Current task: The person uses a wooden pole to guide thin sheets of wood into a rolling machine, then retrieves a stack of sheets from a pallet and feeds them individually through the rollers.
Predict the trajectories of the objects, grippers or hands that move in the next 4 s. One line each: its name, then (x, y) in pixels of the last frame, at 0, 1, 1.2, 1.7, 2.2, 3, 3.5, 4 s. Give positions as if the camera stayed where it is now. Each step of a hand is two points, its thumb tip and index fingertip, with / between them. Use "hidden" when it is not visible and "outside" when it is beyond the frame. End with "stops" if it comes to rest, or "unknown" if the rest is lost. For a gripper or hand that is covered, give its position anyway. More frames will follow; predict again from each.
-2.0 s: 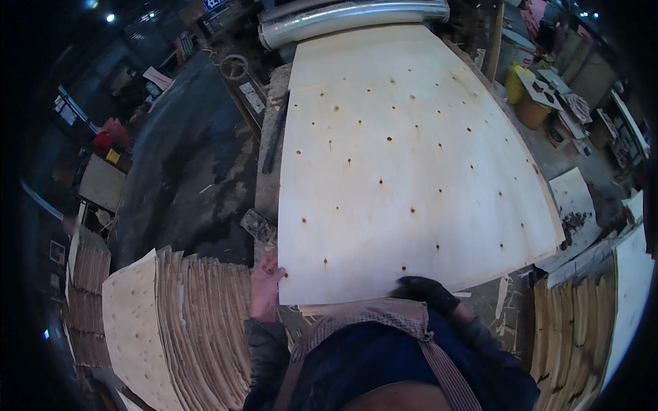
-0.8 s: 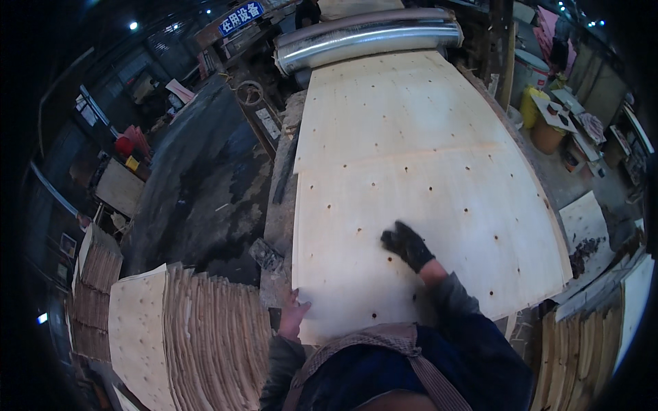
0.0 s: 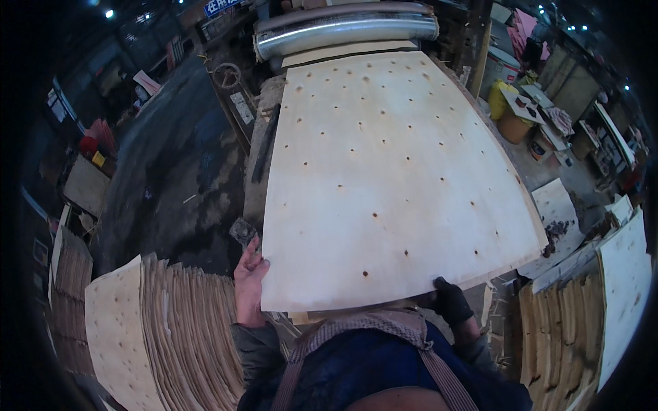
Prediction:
pale veneer sheet with many small knots: (386, 170) (362, 70) (362, 70) (362, 70) hidden hidden hidden hidden
tan streaked veneer sheet: hidden (403, 190) (401, 191) (393, 160) (393, 98) (358, 56) hidden hidden
pale veneer sheet with large dark knots: hidden hidden hidden hidden (393, 233) (389, 172) (384, 129) (369, 85)
pale veneer sheet with scattered knots: hidden hidden hidden hidden hidden hidden (383, 270) (402, 198)
left hand: (268, 263)/(257, 239) (311, 289)/(295, 265) (313, 280)/(301, 255) (278, 263)/(270, 242) (291, 286)/(272, 275) (258, 275)/(248, 250) (292, 285)/(275, 270) (298, 287)/(284, 279)
right hand: (438, 280)/(429, 286) (395, 271)/(384, 267) (417, 290)/(404, 297) (426, 280)/(424, 290) (395, 168)/(392, 166) (431, 296)/(423, 302) (416, 223)/(413, 224) (389, 201)/(382, 200)

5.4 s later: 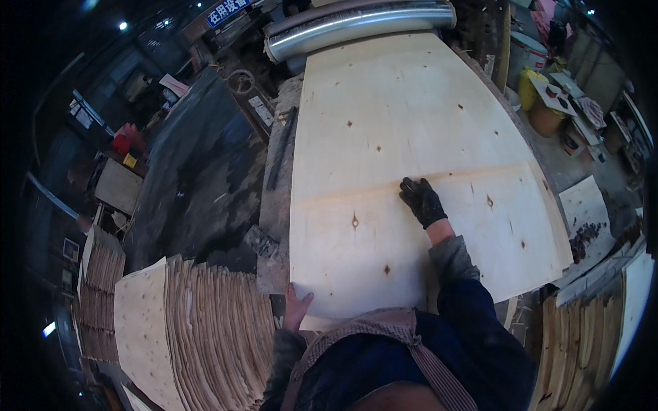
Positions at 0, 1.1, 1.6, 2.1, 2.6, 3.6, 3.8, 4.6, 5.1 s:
pale veneer sheet with scattered knots: (391, 108) (361, 42) hidden hidden hidden hidden hidden hidden hidden
pale veneer sheet with scattered knots: (401, 247) (387, 174) (392, 105) (308, 74) (308, 74) hidden hidden hidden hidden
pale veneer sheet with scattered knots: hidden (354, 304) (354, 304) (398, 194) (384, 172) (364, 74) (364, 74) hidden hidden
banded veneer sheet with two knots: hidden hidden hidden hidden hidden (411, 202) (406, 199) (400, 132) (385, 87)
left hand: (308, 293)/(292, 281) (281, 282)/(277, 268) (313, 294)/(299, 283) (293, 293)/(290, 278) (271, 283)/(268, 263) (306, 295)/(303, 278) (301, 295)/(297, 276) (307, 283)/(297, 269) (322, 295)/(306, 278)
right hand: (417, 182)/(415, 177) (433, 272)/(426, 279) (411, 170)/(406, 171) (412, 290)/(400, 287) (449, 290)/(438, 295) (407, 258)/(398, 253) (422, 298)/(410, 297) (438, 221)/(434, 224) (410, 212)/(404, 208)

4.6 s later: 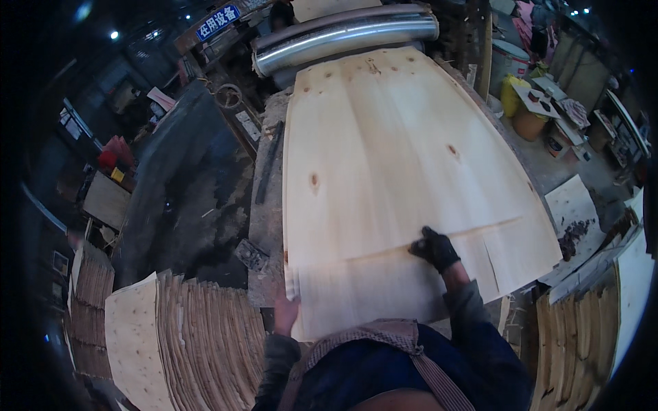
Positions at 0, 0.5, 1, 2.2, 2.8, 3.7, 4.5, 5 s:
banded veneer sheet with two knots: (386, 144) (370, 100) (370, 100) hidden hidden hidden hidden hidden
banded veneer sheet with an oval knot: (391, 288) (391, 288) (393, 200) (368, 94) (368, 94) hidden hidden hidden
banded veneer sheet with an oval knot: hidden hidden hidden (406, 218) (382, 199) (377, 114) (330, 70) hidden
banded veneer sheet with an oval knot: hidden hidden hidden hidden hidden (398, 254) (397, 191) (393, 181)
left hand: (298, 296)/(287, 283) (313, 307)/(297, 291) (304, 304)/(292, 275) (311, 309)/(302, 291) (280, 299)/(277, 279) (318, 310)/(301, 292) (315, 306)/(303, 281) (299, 298)/(291, 279)
right hand: (425, 229)/(422, 233) (397, 222)/(391, 219) (437, 312)/(426, 322) (396, 262)/(387, 256) (444, 308)/(434, 316) (396, 198)/(393, 195) (440, 311)/(433, 319) (438, 307)/(430, 314)

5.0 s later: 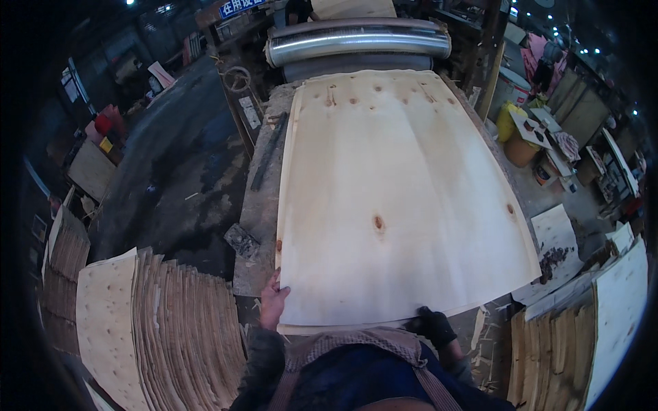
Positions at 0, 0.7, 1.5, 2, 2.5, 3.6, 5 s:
left hand: (288, 290)/(280, 269) (302, 280)/(293, 265) (313, 274)/(299, 260) (312, 276)/(300, 260) (300, 282)/(288, 272) (258, 324)/(252, 316) (281, 319)/(281, 315)
right hand: (424, 309)/(415, 316) (418, 306)/(413, 307) (411, 271)/(417, 255) (411, 274)/(418, 258) (417, 267)/(420, 254) (364, 303)/(368, 288) (375, 266)/(375, 256)

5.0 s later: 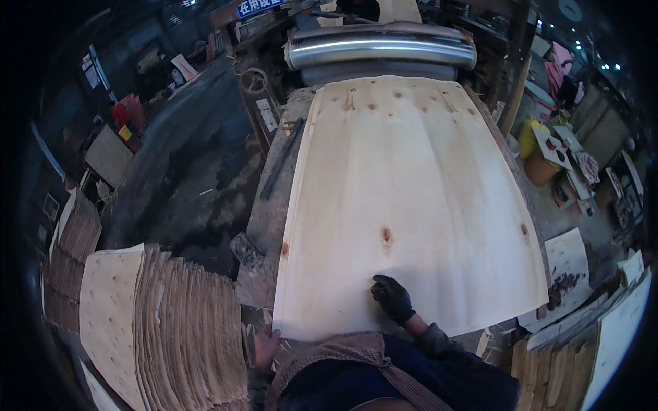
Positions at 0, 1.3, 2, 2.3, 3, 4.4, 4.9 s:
bundle of knotty veneer sheets: (110, 319) (128, 341) (125, 346) (125, 348) (107, 341) (138, 340) (263, 351)
left hand: (277, 331)/(278, 327) (182, 376)/(159, 362) (167, 372)/(156, 360) (169, 370)/(158, 360) outside outside (139, 386)/(135, 374)
right hand: (375, 290)/(376, 279) (228, 337)/(220, 336) (163, 321)/(163, 320) (162, 321)/(161, 317) (162, 282)/(166, 272) (216, 315)/(215, 306) (464, 353)/(475, 334)

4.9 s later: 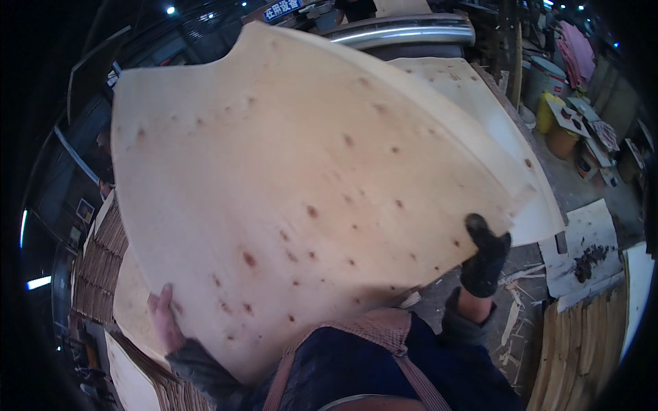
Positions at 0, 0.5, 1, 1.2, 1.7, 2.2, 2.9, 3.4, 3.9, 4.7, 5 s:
bundle of knotty veneer sheets: (298, 185) (411, 158) (420, 145) (418, 145) (409, 142) (397, 227) stops
tan knotty veneer sheet: hidden hidden hidden hidden (355, 80) (364, 77) (353, 39) (353, 39) hidden hidden hidden
tan knotty veneer sheet: hidden hidden hidden hidden hidden (392, 229) (410, 155) (370, 110) (392, 80) (366, 42) (366, 42)
smooth pinkish veneer sheet: hidden hidden hidden hidden hidden hidden hidden hidden (404, 210) (401, 147) (399, 135)
left hand: (168, 290)/(167, 283) (293, 170)/(298, 168) (322, 173)/(318, 172) (327, 192)/(318, 184) (315, 174)/(317, 164) (299, 181)/(301, 179) (317, 226)/(315, 214) (290, 189)/(288, 173) (326, 242)/(308, 228) (290, 202)/(287, 183) (284, 194)/(281, 179)
right hand: (471, 221)/(479, 208) (561, 242)/(565, 234) (558, 239)/(557, 239) (549, 247)/(549, 246) (476, 263)/(463, 275) (432, 180)/(427, 187) (401, 215)/(393, 212) (452, 245)/(444, 253) (430, 155)/(426, 157) (432, 256)/(423, 264) (439, 231)/(433, 241)

